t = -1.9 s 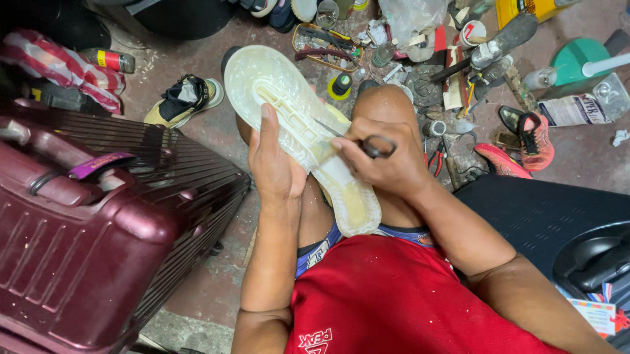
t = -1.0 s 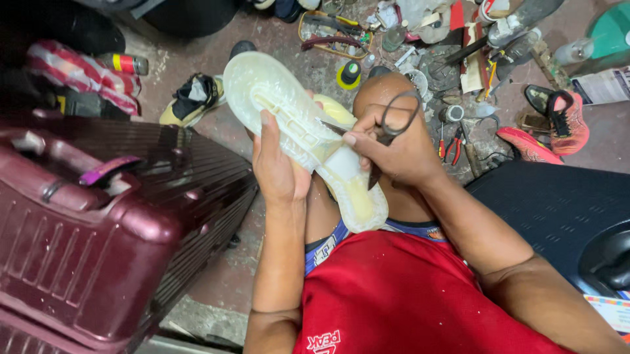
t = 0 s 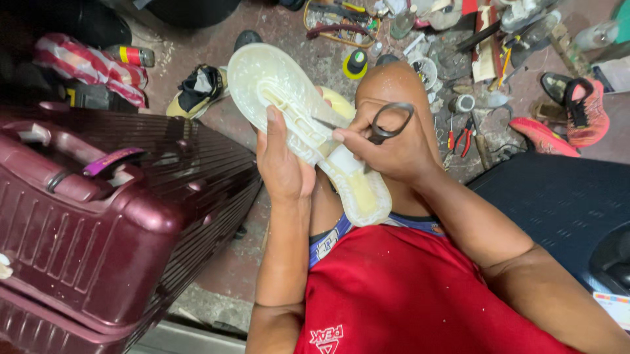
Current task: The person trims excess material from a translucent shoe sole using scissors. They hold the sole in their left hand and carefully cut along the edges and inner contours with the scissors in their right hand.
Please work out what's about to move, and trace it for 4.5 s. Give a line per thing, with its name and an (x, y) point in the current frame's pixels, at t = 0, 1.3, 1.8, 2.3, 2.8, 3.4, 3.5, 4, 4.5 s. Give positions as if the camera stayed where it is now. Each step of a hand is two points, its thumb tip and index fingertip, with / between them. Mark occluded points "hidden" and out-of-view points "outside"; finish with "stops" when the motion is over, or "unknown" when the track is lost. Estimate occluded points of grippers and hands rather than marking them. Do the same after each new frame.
black-handled scissors: (366, 132) (369, 135) (351, 131) (347, 132) (355, 126) (359, 116) (355, 115) (357, 113) (373, 115)
left hand: (267, 110)/(285, 82) (269, 120)/(276, 93) (267, 116)/(277, 90) (266, 122)/(276, 95) (250, 118)/(271, 91) (254, 115)/(275, 86) (258, 115)/(276, 86) (263, 110)/(279, 84) (266, 112)/(282, 88)
right hand: (338, 137)/(353, 139) (341, 127)/(349, 126) (331, 121)/(337, 118) (327, 127)/(336, 126) (331, 118)/(336, 108) (332, 114)/(333, 99) (332, 112)/(331, 96) (331, 109)/(330, 89) (338, 109)/(334, 89)

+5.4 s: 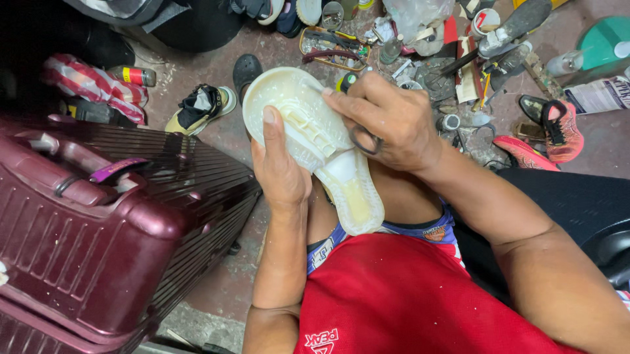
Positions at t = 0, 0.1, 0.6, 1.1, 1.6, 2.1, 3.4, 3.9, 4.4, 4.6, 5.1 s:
translucent shoe sole: (316, 140) (315, 137) (318, 138) (310, 137) (312, 137) (317, 139) (329, 143) (331, 144) stops
black-handled scissors: (354, 122) (353, 120) (360, 119) (363, 128) (363, 125) (357, 126) (370, 105) (387, 110) (377, 104) (379, 107) (424, 83)
left hand: (263, 111)/(279, 89) (263, 111)/(278, 89) (268, 110)/(274, 82) (255, 114)/(275, 89) (257, 113)/(280, 90) (268, 118)/(282, 89) (275, 114)/(305, 96) (264, 119)/(290, 94) (275, 102)/(303, 124) (278, 101)/(297, 131) (280, 82)/(323, 69)
right hand: (352, 113)/(329, 90) (355, 117)/(331, 92) (350, 113)/(336, 91) (334, 125)/(340, 119) (333, 120)/(342, 122) (330, 120)/(342, 123) (348, 99)/(375, 98) (351, 108)/(375, 96) (338, 111)/(379, 97) (342, 114)/(386, 103) (373, 86)/(403, 85)

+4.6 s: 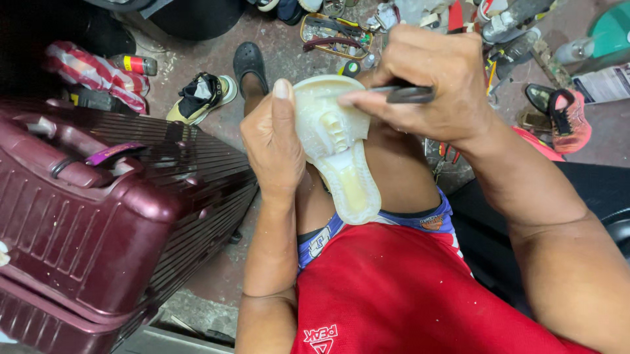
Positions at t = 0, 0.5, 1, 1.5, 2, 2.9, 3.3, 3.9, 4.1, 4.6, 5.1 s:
translucent shoe sole: (336, 140) (335, 136) (316, 112) (313, 111) (312, 98) (319, 99) (318, 102) (321, 100) (320, 97) (322, 94) (323, 92)
black-handled scissors: (384, 93) (431, 69) (457, 40) (503, 46) (348, 138) (345, 148) (352, 137) (345, 146) (349, 140) (346, 143) (339, 146)
left hand: (280, 88)/(299, 120) (282, 67)/(327, 56) (251, 36)/(264, 24) (225, 49)/(261, 19) (225, 61)/(260, 30) (230, 82)/(251, 43) (231, 81)/(259, 44) (227, 83)/(251, 43) (229, 84)/(257, 44) (232, 80)/(261, 45) (235, 85)/(262, 46)
right hand: (346, 101)/(391, 90) (378, 72)/(409, 71) (430, 52)/(424, 36) (454, 43)/(461, 48) (326, 137)/(329, 136) (329, 132)/(335, 133) (329, 134)/(333, 131) (337, 138)/(319, 123) (333, 130)/(321, 115) (339, 137)/(317, 116) (345, 142)/(324, 112)

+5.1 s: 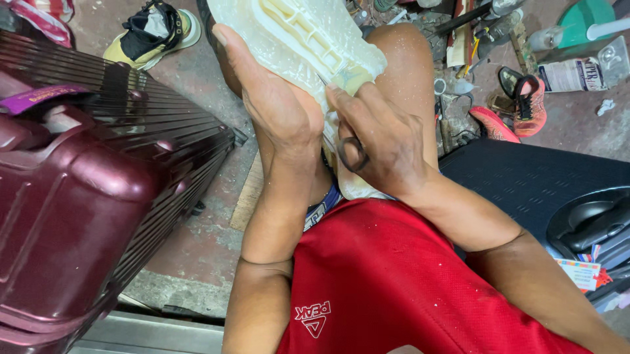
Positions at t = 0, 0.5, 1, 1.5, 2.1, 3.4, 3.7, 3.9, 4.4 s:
translucent shoe sole: (325, 63) (331, 62) (329, 66) (329, 63) (330, 64) (333, 67) (334, 72) (331, 70) (327, 70)
black-handled scissors: (344, 130) (349, 133) (355, 124) (352, 130) (356, 127) (370, 112) (371, 113) (357, 126) (368, 121)
right hand: (349, 125)/(332, 87) (346, 121)/(330, 83) (348, 115)/(331, 88) (353, 122)/(331, 84) (353, 115)/(328, 83) (344, 109)/(330, 92) (340, 111)/(328, 94) (342, 110)/(330, 95) (351, 117)/(337, 96)

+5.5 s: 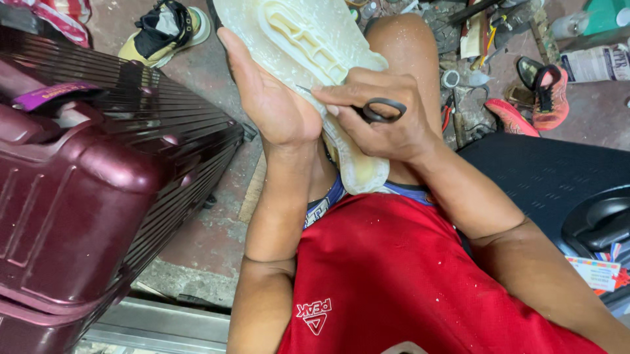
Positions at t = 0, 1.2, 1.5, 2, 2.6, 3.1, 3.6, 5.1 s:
translucent shoe sole: (327, 69) (328, 58) (327, 59) (327, 54) (325, 63) (325, 57) (322, 56) (319, 56)
black-handled scissors: (358, 108) (344, 122) (353, 118) (352, 118) (351, 120) (354, 109) (354, 111) (347, 109)
left hand: (221, 41)/outside (235, 38)/(279, 1) (230, 38)/outside (227, 37)/outside (231, 39)/(265, 2) (230, 40)/(265, 4) (226, 46)/(265, 5) (225, 51)/(262, 13)
right hand: (338, 105)/(322, 90) (337, 99)/(320, 75) (340, 99)/(325, 78) (342, 100)/(325, 75) (341, 103)/(320, 80) (328, 96)/(319, 77) (329, 102)/(319, 86) (318, 101)/(307, 82)

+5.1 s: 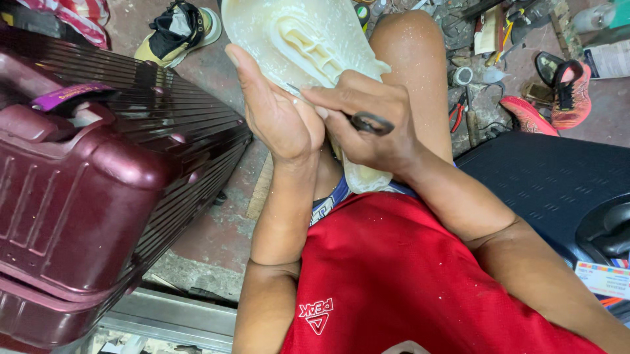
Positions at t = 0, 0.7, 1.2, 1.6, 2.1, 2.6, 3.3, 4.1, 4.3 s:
black-handled scissors: (346, 115) (348, 115) (345, 117) (342, 117) (343, 112) (343, 115) (333, 119) (332, 125) (332, 128)
right hand: (319, 108)/(307, 89) (320, 108)/(308, 87) (318, 109)/(305, 86) (318, 107)/(306, 86) (312, 105)/(302, 80) (320, 102)/(310, 76) (315, 105)/(302, 81) (323, 115)/(307, 85) (323, 110)/(308, 83)

